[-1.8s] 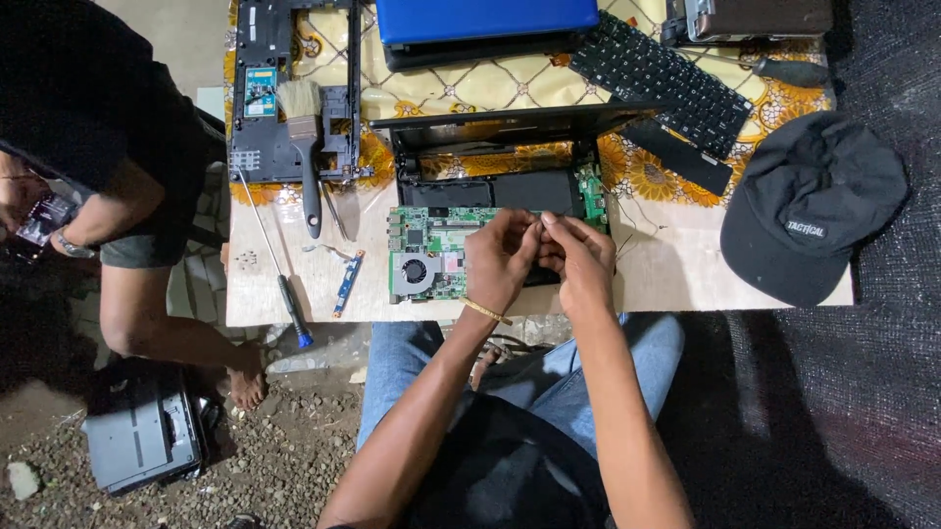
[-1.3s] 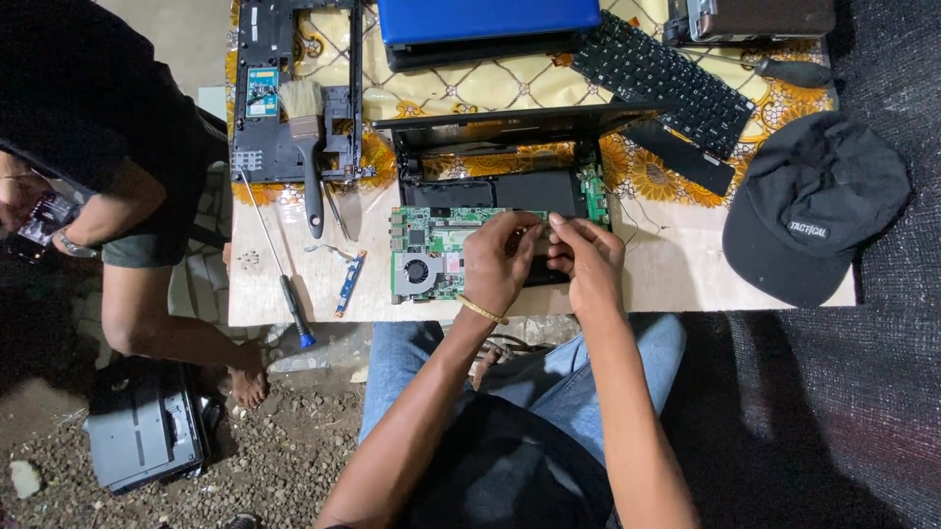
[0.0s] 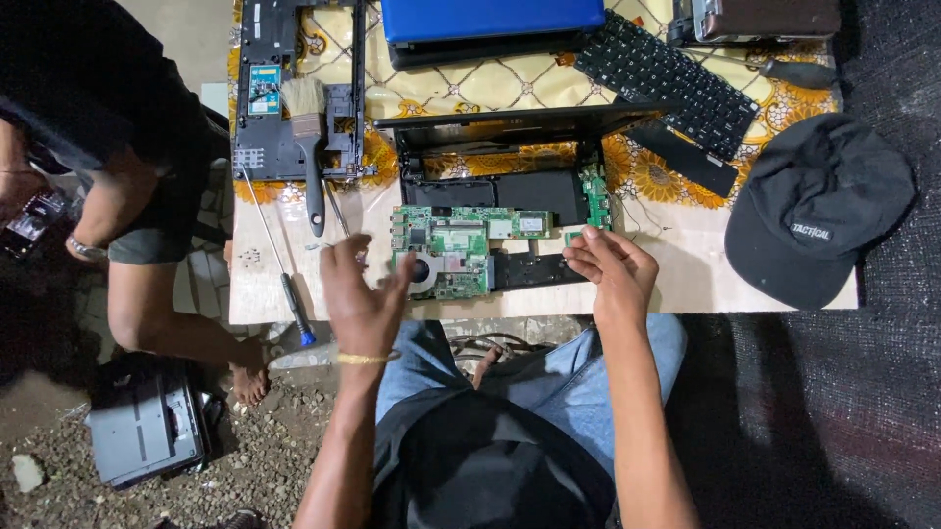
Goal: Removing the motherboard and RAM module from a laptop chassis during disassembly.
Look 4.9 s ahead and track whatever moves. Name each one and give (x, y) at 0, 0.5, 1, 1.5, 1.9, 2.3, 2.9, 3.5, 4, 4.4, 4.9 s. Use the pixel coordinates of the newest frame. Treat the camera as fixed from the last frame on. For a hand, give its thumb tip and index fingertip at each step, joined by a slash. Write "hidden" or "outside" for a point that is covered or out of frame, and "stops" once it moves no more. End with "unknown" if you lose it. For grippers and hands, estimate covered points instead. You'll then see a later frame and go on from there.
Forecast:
green laptop motherboard with cooling fan: (457, 245) (456, 248) (459, 254) (472, 259) (481, 260) (486, 263) (490, 261) (494, 259) (496, 260) (491, 254) (501, 260)
left hand: (406, 255)/(369, 237) (420, 281)/(403, 270) (422, 301)/(409, 293) (435, 310)/(420, 302) (450, 316)/(432, 306) (456, 323)/(438, 310) (460, 321)/(443, 305) (457, 321)/(442, 307) (456, 319)/(441, 307) (453, 318)/(437, 306) (469, 326)/(450, 312)
right hand: (585, 229)/(585, 232) (567, 230)/(569, 229) (566, 230)/(573, 229) (564, 229)/(574, 227) (559, 229)/(570, 229) (562, 227)/(572, 230) (572, 224)/(585, 230) (579, 224)/(594, 221) (597, 220)/(608, 209) (588, 226)/(596, 224) (584, 222)/(600, 220)

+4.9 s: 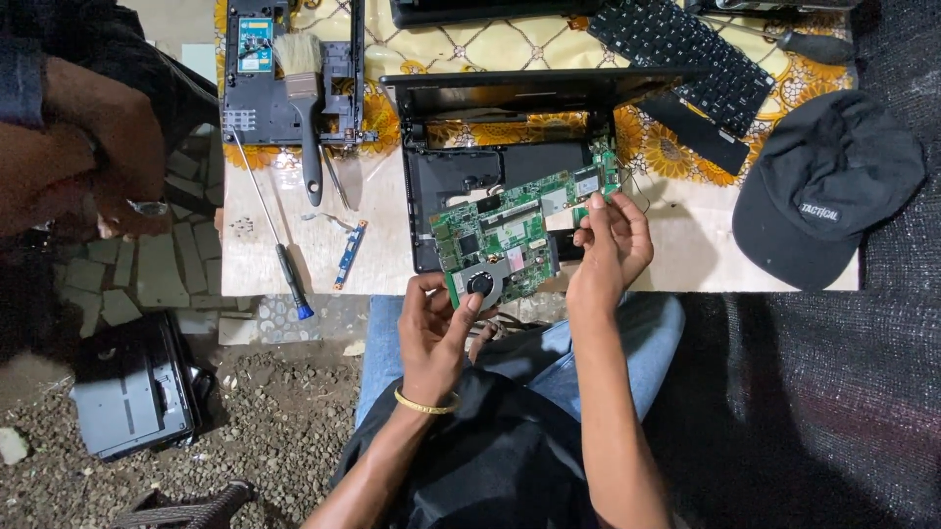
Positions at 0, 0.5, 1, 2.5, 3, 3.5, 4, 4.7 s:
green laptop motherboard with cooling fan: (507, 234) (511, 233) (517, 237) (517, 236) (515, 233) (523, 238) (528, 239) (504, 231)
left hand: (473, 301)/(453, 287) (475, 302)/(455, 289) (480, 304)/(462, 290) (481, 302)/(461, 290) (480, 299)/(460, 286) (481, 307)/(463, 294) (493, 314)/(474, 298) (471, 300)/(452, 286)
right hand: (593, 197)/(610, 195) (600, 195)/(605, 195) (601, 191)/(605, 195) (604, 190)/(607, 198) (602, 190)/(606, 197) (605, 188)/(613, 196) (610, 188)/(617, 196) (618, 195)/(634, 193)

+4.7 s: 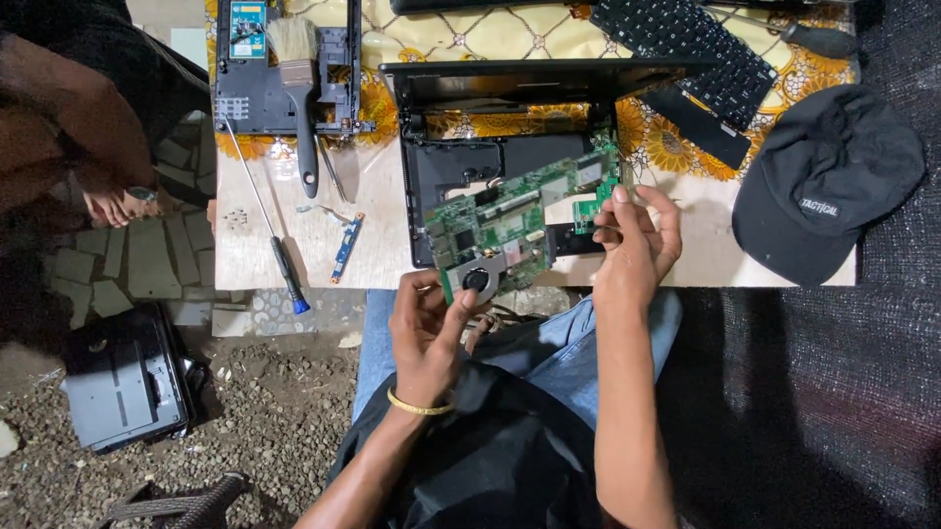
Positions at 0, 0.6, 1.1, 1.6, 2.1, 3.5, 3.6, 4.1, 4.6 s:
green laptop motherboard with cooling fan: (504, 226) (487, 215) (488, 210) (480, 206) (493, 206) (505, 206) (506, 205) (509, 205) (514, 208)
left hand: (471, 296)/(451, 282) (451, 290)/(432, 275) (454, 281)/(435, 269) (447, 275)/(428, 262) (459, 281)/(440, 265) (472, 282)/(452, 267) (470, 282)/(452, 269) (476, 282)/(457, 268) (481, 285)/(461, 272)
right hand: (619, 190)/(635, 188) (603, 185)/(613, 172) (595, 182)/(600, 173) (589, 170)/(591, 158) (581, 167)/(580, 172) (586, 160)/(583, 164) stops

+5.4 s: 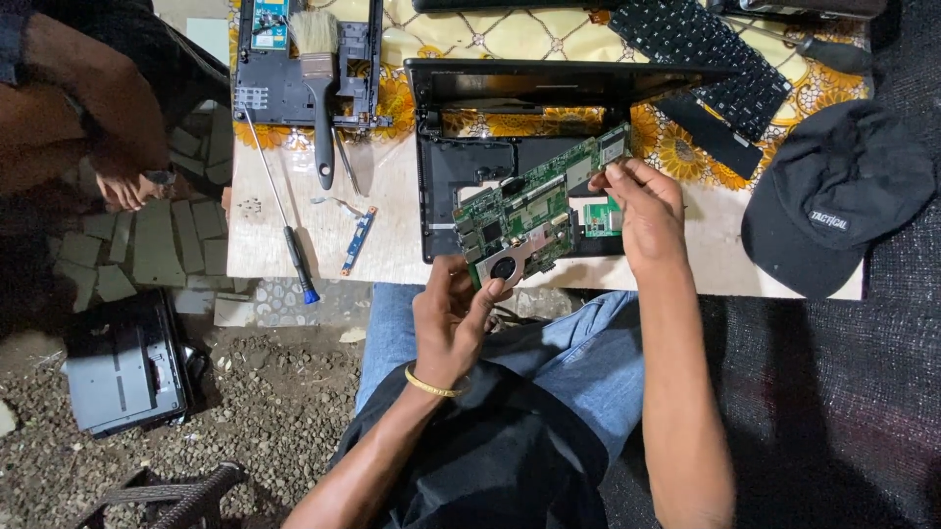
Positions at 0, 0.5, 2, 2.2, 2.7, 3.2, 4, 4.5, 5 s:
right hand: (610, 169)/(605, 175) (612, 156)/(612, 157) (598, 143)/(595, 149) (597, 146)/(595, 151) (605, 153)/(603, 151) (605, 152)/(607, 149) (612, 150)/(613, 151) (612, 154)/(612, 156) (616, 154)/(619, 149)

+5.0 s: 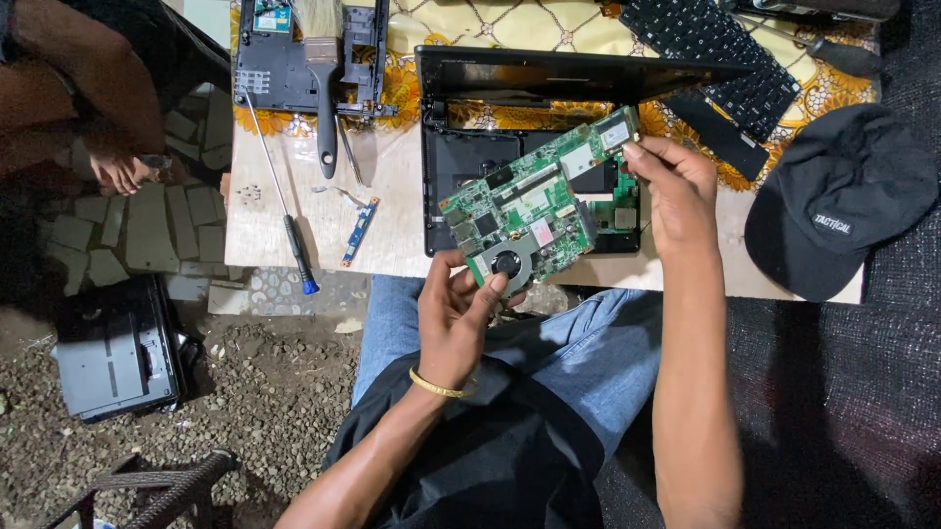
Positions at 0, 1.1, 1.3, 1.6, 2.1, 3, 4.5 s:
right hand: (624, 149)/(626, 144) (641, 150)/(625, 161) (642, 149)/(630, 160) (640, 149)/(628, 159) (638, 148)/(624, 161) (641, 150)/(633, 152) (627, 137)/(628, 117)

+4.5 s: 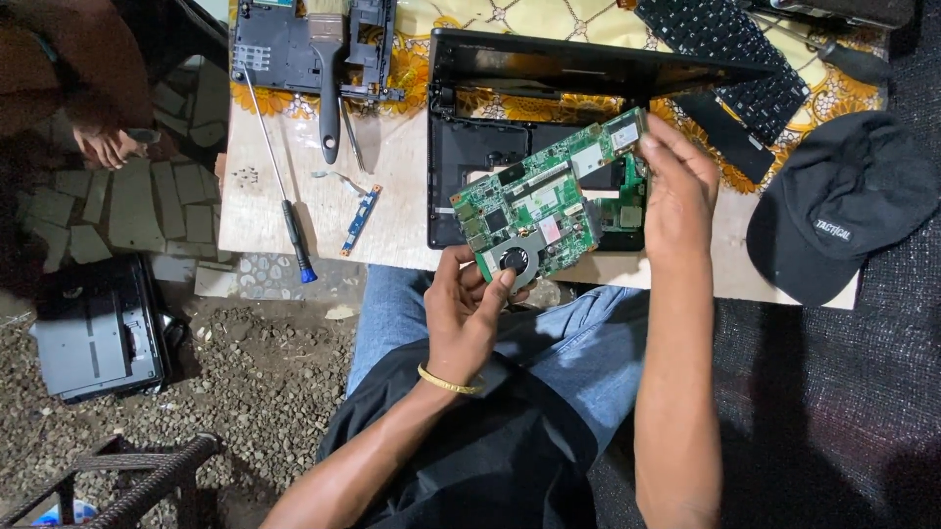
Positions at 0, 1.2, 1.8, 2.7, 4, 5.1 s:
green laptop motherboard with cooling fan: (540, 201) (542, 210) (529, 203) (533, 206) (474, 201) (488, 188)
left hand: (508, 274)/(492, 255) (506, 284)/(490, 270) (499, 275)/(483, 256) (504, 279)/(489, 260) (439, 276)/(423, 261) (453, 265)/(438, 252)
right hand: (642, 135)/(643, 114) (623, 163)/(634, 134) (616, 169)/(631, 145) (619, 162)/(638, 138) (666, 219)/(659, 200) (597, 156)/(597, 150)

